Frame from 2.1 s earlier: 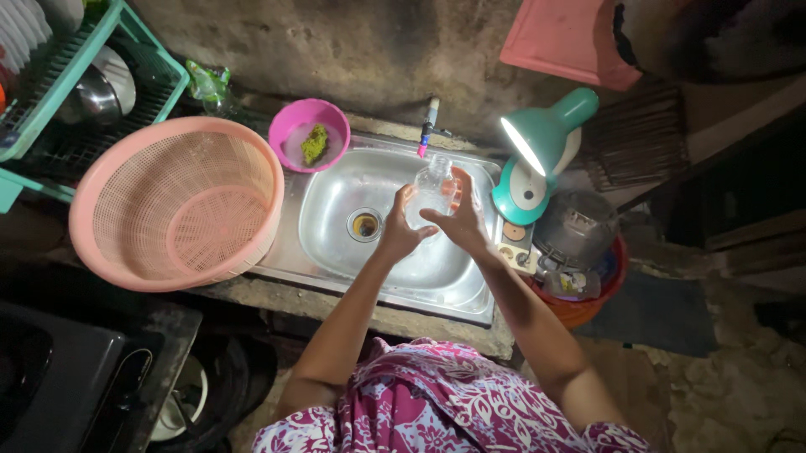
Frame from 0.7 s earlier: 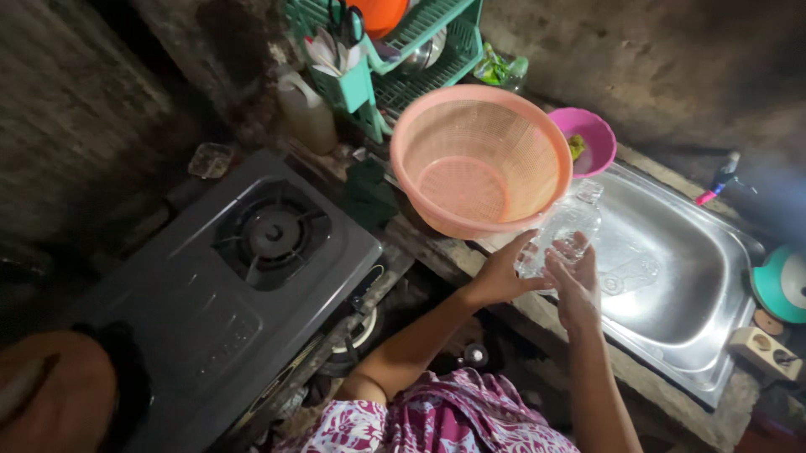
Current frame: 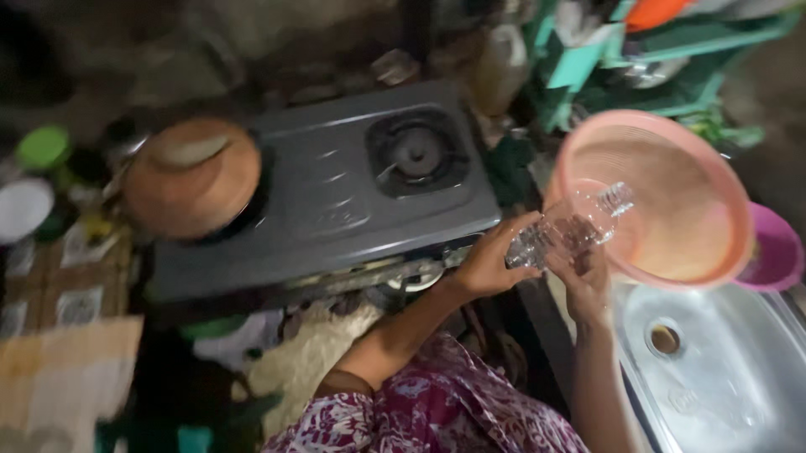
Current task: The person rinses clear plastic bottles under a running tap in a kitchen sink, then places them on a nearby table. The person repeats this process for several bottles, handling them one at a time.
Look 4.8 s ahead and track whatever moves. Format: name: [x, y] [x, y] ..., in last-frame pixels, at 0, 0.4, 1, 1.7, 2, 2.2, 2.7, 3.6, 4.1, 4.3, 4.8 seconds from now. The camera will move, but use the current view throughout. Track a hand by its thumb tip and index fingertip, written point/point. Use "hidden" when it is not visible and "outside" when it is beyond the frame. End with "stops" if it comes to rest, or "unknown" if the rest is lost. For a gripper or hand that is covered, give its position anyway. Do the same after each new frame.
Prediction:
clear plastic bottle: [567, 228] [461, 237] [320, 322] outside outside outside outside outside outside stops
left hand: [536, 277]/[532, 216] [459, 278]/[429, 233] [345, 345]/[293, 326] [82, 443]/outside outside outside outside outside outside outside outside
right hand: [550, 261]/[569, 222] [465, 270]/[466, 219] [351, 335]/[317, 289] [35, 443]/outside outside outside outside [5, 402]/outside outside outside outside

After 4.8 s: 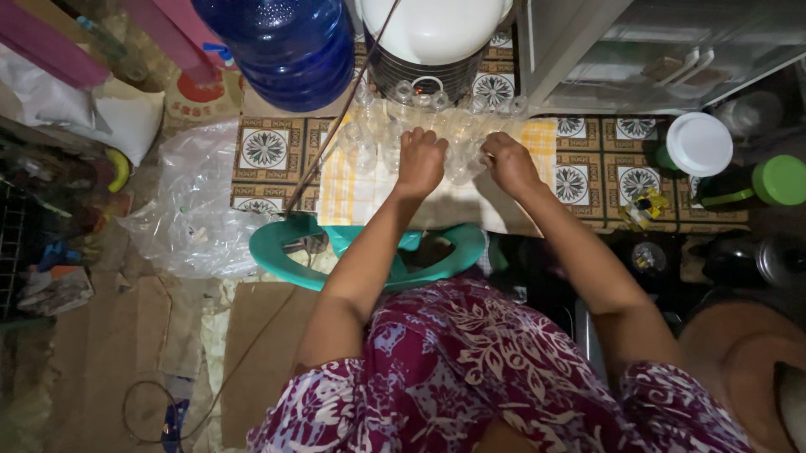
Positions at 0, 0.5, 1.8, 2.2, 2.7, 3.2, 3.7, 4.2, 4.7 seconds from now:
left hand: [441, 154]/[442, 151] [444, 158]/[443, 144] [601, 414]/[608, 409] outside outside outside outside outside outside
right hand: [484, 159]/[485, 151] [487, 159]/[481, 139] outside outside outside outside outside outside outside

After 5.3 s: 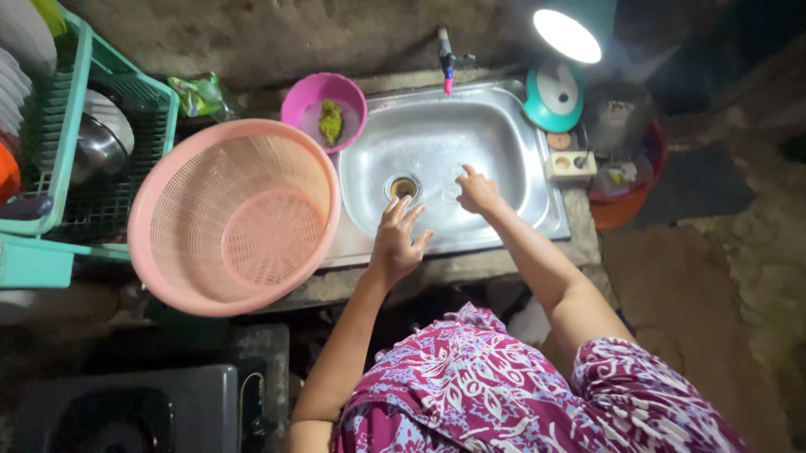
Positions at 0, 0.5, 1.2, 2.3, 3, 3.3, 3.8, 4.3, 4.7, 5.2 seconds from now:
clear plastic bottle: [448, 195] [443, 189] [446, 146] [448, 142] [447, 140] [445, 145] [434, 138] [432, 131] [431, 125] [435, 121]
black tap handle: [463, 58] [463, 58] [463, 58] [458, 77] [458, 72] stops
left hand: [430, 234]/[421, 206] [447, 193]/[440, 173] [459, 155]/[428, 131] [461, 149]/[433, 126] [458, 152]/[434, 124] [455, 156]/[433, 125] [412, 135]/[405, 140] [427, 115]/[397, 100] [390, 138]/[400, 140] [407, 111]/[391, 100]
right hand: [460, 199]/[458, 182] [455, 187]/[450, 182] [469, 86]/[459, 66] [467, 85]/[464, 78] [470, 75]/[463, 73] [463, 79]/[464, 62] [456, 104]/[460, 89] [472, 133]/[462, 132] [469, 92]/[466, 72] [480, 102]/[471, 105]

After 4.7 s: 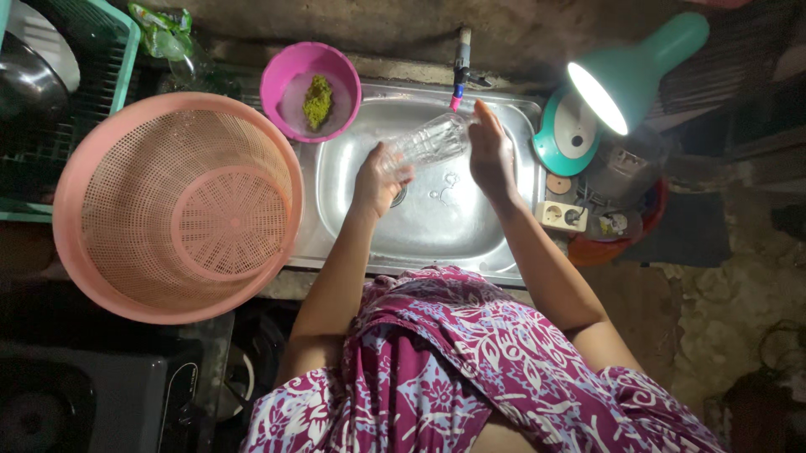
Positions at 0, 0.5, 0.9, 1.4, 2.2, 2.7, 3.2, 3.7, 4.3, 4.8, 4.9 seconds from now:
clear plastic bottle: [427, 145] [432, 140] [433, 141] [425, 146] [432, 147] [430, 148] [428, 150] [426, 156] [423, 159] [428, 162] [430, 166]
left hand: [379, 146]/[391, 144] [399, 135]/[387, 110] [421, 127]/[402, 101] [382, 146]/[412, 152] [390, 131]/[385, 137] [382, 128]/[380, 145] [380, 136]/[381, 147] [389, 141]/[369, 141] [379, 140]/[374, 144] [387, 151]/[401, 163] [402, 156]/[416, 166]
right hand: [474, 129]/[478, 104] [488, 128]/[477, 127] [479, 145]/[466, 145] [461, 122]/[468, 91] [485, 137]/[478, 135] [483, 144]/[480, 134] [482, 132]/[480, 141] [478, 144]/[475, 151] [471, 147]/[467, 152] [456, 153]/[462, 125] [443, 161]/[450, 131]

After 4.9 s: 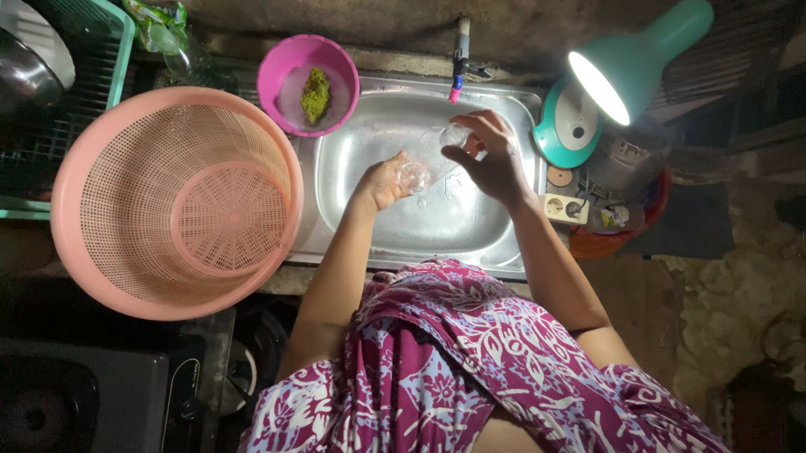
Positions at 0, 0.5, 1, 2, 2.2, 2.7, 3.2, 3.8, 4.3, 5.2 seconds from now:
clear plastic bottle: [432, 157] [435, 149] [435, 139] [431, 156] [431, 159] [434, 151] [441, 141] stops
left hand: [403, 148]/[418, 158] [401, 147]/[420, 155] [389, 136]/[397, 142] [443, 170]/[409, 144] [442, 184]/[408, 148] [444, 174]/[414, 144] [452, 165]/[423, 137] stops
right hand: [445, 152]/[453, 121] [452, 148]/[458, 116] [487, 126]/[489, 108] [456, 144]/[449, 139] [452, 137]/[445, 129] [481, 95]/[483, 68] [482, 92]/[482, 73] [480, 95]/[481, 78] [480, 95]/[480, 78] [489, 84]/[483, 79]

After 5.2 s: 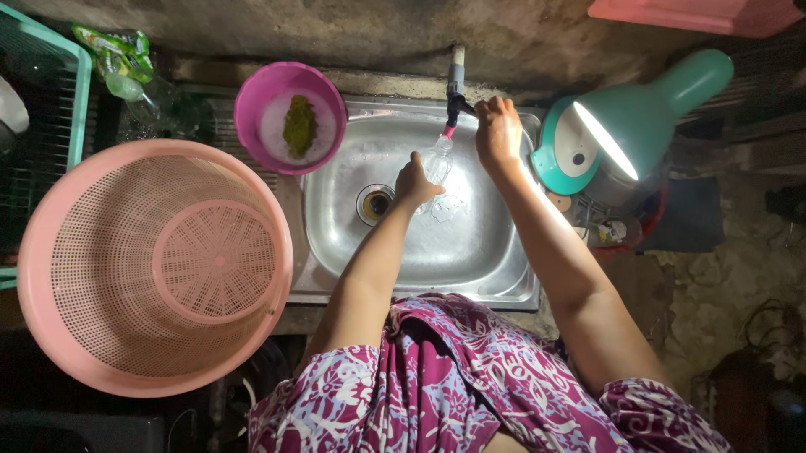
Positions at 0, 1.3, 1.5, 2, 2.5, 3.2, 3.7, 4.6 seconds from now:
clear plastic bottle: [435, 166] [414, 188] [410, 182] [431, 174] [437, 173] [430, 167] [432, 171] [423, 190]
left hand: [443, 191]/[418, 160] [366, 178]/[386, 173] [356, 177]/[374, 169] [389, 166]/[369, 142] [365, 171]/[383, 159] [389, 174]/[369, 145] [406, 175]/[385, 143] [374, 180]/[385, 173]
right hand: [484, 116]/[477, 110] [440, 183]/[441, 165] [457, 172]/[460, 147] [492, 158]/[473, 157] [504, 150]/[503, 130] [497, 153]/[485, 152] [489, 163]/[477, 165] [471, 158]/[488, 174]

